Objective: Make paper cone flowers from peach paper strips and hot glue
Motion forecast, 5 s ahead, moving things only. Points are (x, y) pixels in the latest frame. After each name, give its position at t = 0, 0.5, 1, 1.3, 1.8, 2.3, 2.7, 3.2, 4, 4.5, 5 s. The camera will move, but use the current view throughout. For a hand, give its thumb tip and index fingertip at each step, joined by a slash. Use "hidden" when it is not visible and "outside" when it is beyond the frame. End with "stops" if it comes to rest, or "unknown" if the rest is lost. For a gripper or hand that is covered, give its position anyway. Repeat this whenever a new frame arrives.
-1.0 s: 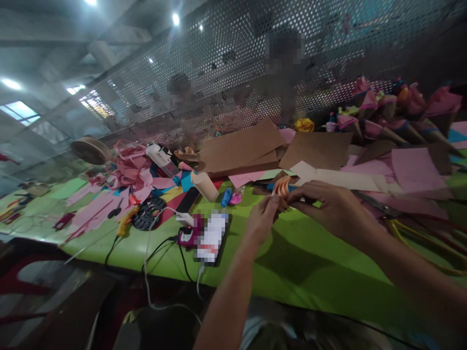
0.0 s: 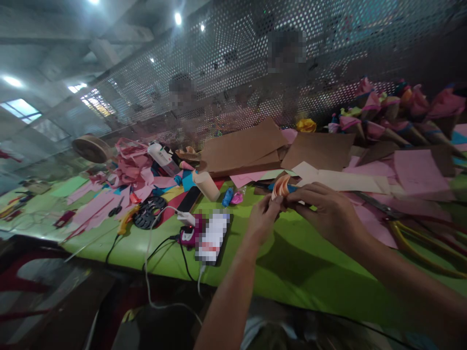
right hand: (292, 200)/(285, 206) (296, 201)/(291, 206) (292, 203)/(284, 207) (292, 203)/(285, 207) (288, 206)/(286, 212) (289, 205)/(286, 210) (291, 203)/(288, 212) (288, 206)/(285, 213) (291, 209)/(293, 212) (291, 203)/(288, 209) (291, 203)/(285, 208)

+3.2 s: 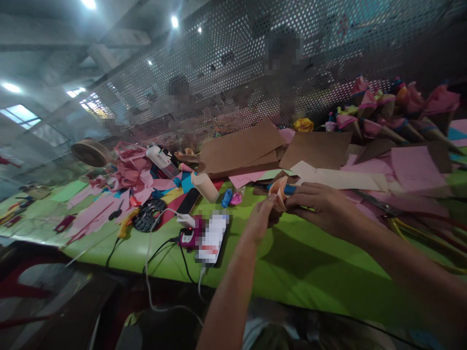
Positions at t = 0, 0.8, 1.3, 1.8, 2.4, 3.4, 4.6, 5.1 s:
left hand: (277, 191)/(276, 209) (279, 194)/(281, 210) (277, 190)/(274, 210) (275, 190)/(271, 211) (276, 190)/(273, 208) (278, 195)/(278, 202) (281, 195)/(281, 202) (281, 194)/(283, 200)

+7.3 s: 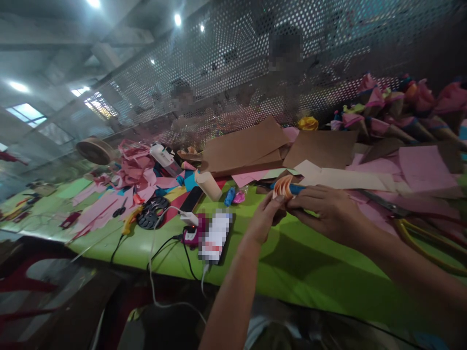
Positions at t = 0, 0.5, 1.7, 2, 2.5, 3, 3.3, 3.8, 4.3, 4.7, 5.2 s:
left hand: (285, 194)/(287, 195) (285, 194)/(287, 189) (280, 193)/(284, 191) (281, 193)/(284, 192) (284, 194)/(284, 190) (288, 198)/(284, 191) (291, 202)/(285, 189) (291, 213)/(292, 194) (288, 212)/(284, 193) (284, 208)/(280, 192) (288, 204)/(280, 197)
right hand: (291, 206)/(286, 213) (290, 206)/(285, 211) (285, 205)/(282, 207) (284, 205)/(282, 207) (285, 202)/(281, 206) (288, 202)/(285, 207) (289, 199)/(286, 202) (288, 198)/(288, 201) (288, 198)/(288, 198) (292, 197)/(291, 201) (291, 198)/(290, 203)

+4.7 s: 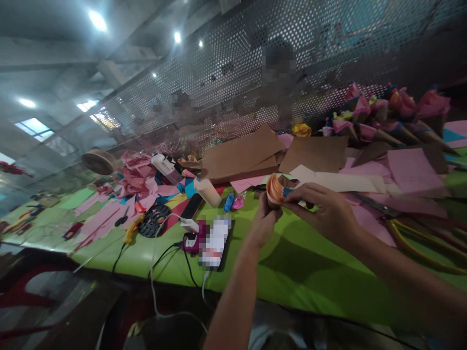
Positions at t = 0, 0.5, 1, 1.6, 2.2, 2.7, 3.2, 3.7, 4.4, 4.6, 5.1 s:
left hand: (281, 213)/(277, 196) (284, 209)/(277, 202) (279, 197)/(276, 200) (283, 199)/(282, 200) (278, 196)/(279, 203) (278, 198)/(280, 204) (285, 202)/(281, 200) (284, 197)/(283, 200) (284, 199)/(286, 204) (283, 200)/(286, 204) (282, 199)/(281, 200)

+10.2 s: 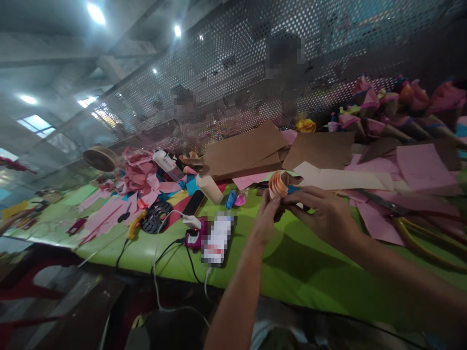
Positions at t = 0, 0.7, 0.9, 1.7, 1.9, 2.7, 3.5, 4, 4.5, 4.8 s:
right hand: (289, 203)/(281, 205) (287, 200)/(291, 201) (288, 200)/(290, 202) (288, 202)/(283, 206) (289, 201)/(285, 206) (289, 203)/(282, 207) (289, 201)/(284, 205) (288, 203)/(280, 206) (289, 203)/(283, 206) (290, 203)/(284, 207)

